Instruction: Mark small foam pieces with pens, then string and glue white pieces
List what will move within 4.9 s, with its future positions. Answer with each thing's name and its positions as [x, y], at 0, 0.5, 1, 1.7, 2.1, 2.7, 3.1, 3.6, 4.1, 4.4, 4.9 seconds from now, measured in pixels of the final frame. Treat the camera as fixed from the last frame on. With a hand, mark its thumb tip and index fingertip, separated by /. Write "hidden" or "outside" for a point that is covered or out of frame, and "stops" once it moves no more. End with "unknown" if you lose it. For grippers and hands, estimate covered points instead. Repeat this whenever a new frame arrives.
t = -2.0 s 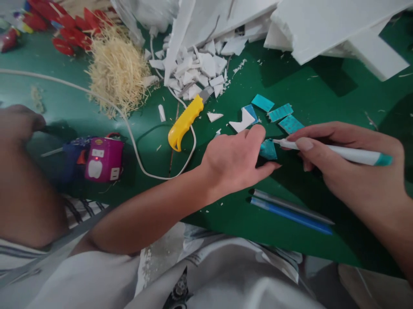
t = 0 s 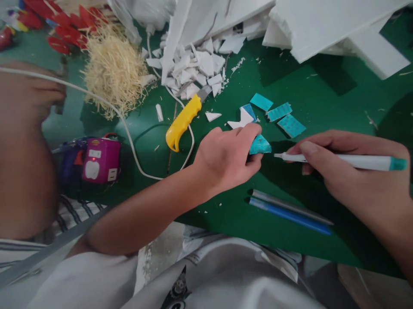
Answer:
white marker with teal end: [339, 160] [341, 160] [341, 160] [341, 159] [336, 156] [329, 152] [328, 154] [335, 154] stops

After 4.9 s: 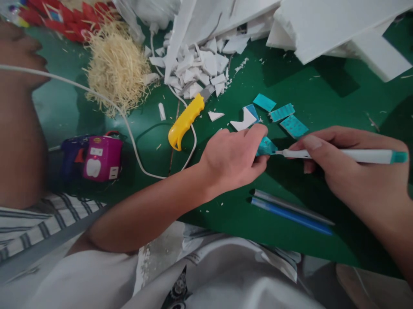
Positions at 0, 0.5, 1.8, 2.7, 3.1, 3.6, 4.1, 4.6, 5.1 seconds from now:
white marker with teal end: [341, 155] [342, 155] [337, 154] [347, 156] stops
left hand: [258, 154]/[257, 138] [259, 154]/[256, 138] [258, 154]/[257, 138] [258, 154]/[258, 139] [262, 166]/[254, 144] [262, 163]/[255, 142] [263, 163]/[258, 142] [258, 161]/[263, 144] [267, 162]/[248, 141]
right hand: [300, 136]/[291, 147] [303, 138]/[292, 147] [306, 134]/[292, 145] [310, 134]/[298, 150] [311, 134]/[300, 151] [311, 135]/[299, 151] [310, 135]/[300, 148] [306, 139]/[297, 149] [309, 138]/[298, 148]

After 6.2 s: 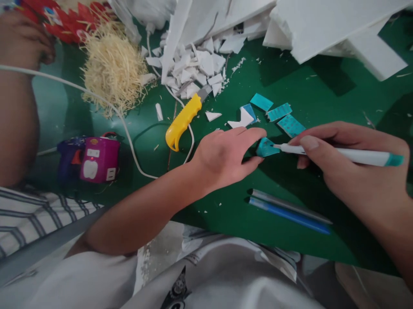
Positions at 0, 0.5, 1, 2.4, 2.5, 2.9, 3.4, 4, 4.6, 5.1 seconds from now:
white marker with teal end: [338, 154] [339, 154] [343, 155] [334, 155] [330, 154] [336, 155] [334, 155] [333, 155] [334, 153] [329, 154]
right hand: [301, 136]/[293, 145] [299, 134]/[291, 144] [299, 134]/[291, 148] [298, 135]/[288, 149] [301, 136]/[288, 148] [299, 138]/[288, 151] [290, 137]/[286, 150] [293, 137]/[289, 151] [300, 141]/[297, 146] [301, 138]/[294, 152]

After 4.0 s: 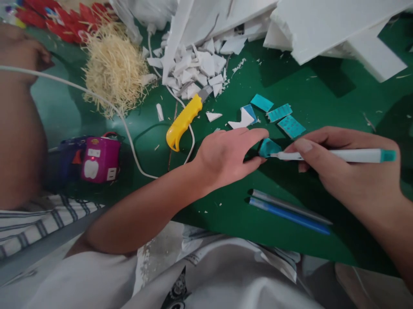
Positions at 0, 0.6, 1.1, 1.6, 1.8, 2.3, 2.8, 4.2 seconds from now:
white marker with teal end: [333, 155] [334, 154] [329, 155] [327, 154] [327, 155] [325, 153] [327, 154] [342, 152]
left hand: [258, 157]/[259, 143] [259, 157]/[260, 140] [258, 157]/[261, 139] [257, 157]/[261, 140] [258, 157]/[261, 140] [258, 156]/[260, 141] [258, 157]/[260, 139] [258, 152]/[251, 136]
right hand: [293, 138]/[290, 151] [301, 142]/[298, 147] [301, 139]/[295, 152] [300, 136]/[295, 152] [299, 138]/[292, 151] [297, 137]/[292, 150] [300, 138]/[292, 154] [317, 131]/[305, 144]

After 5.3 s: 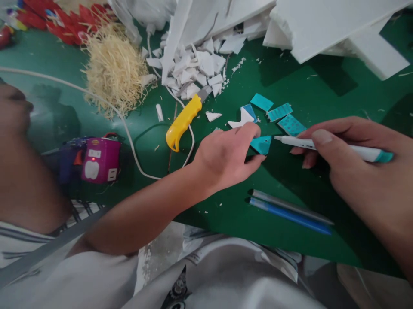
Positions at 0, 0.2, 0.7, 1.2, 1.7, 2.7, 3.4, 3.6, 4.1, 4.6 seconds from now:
right hand: [309, 133]/[301, 140] [308, 135]/[300, 148] [309, 133]/[300, 145] [309, 131]/[297, 142] [308, 130]/[297, 142] [315, 130]/[303, 142] [309, 135]/[299, 149] [307, 134]/[297, 145] [301, 132]/[293, 143] [303, 133]/[292, 144]

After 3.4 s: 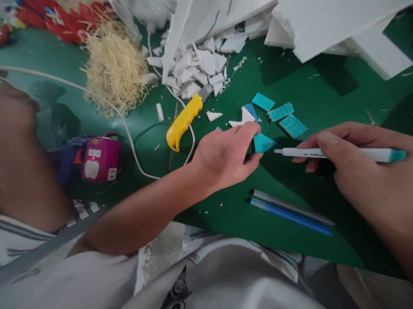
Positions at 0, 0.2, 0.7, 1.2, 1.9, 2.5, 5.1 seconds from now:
white marker with teal end: [339, 154] [333, 149] [328, 148] [328, 149] [328, 150] [328, 147] [342, 146]
left hand: [253, 153]/[252, 136] [253, 153]/[252, 136] [253, 153]/[253, 136] [253, 153]/[253, 135] [255, 153]/[252, 136] [256, 157]/[251, 134] [268, 189]/[272, 166]
right hand: [311, 135]/[301, 149] [309, 134]/[299, 145] [303, 132]/[295, 143] [306, 133]/[294, 144] [308, 132]/[296, 145] [304, 131]/[294, 142] [319, 127]/[309, 136]

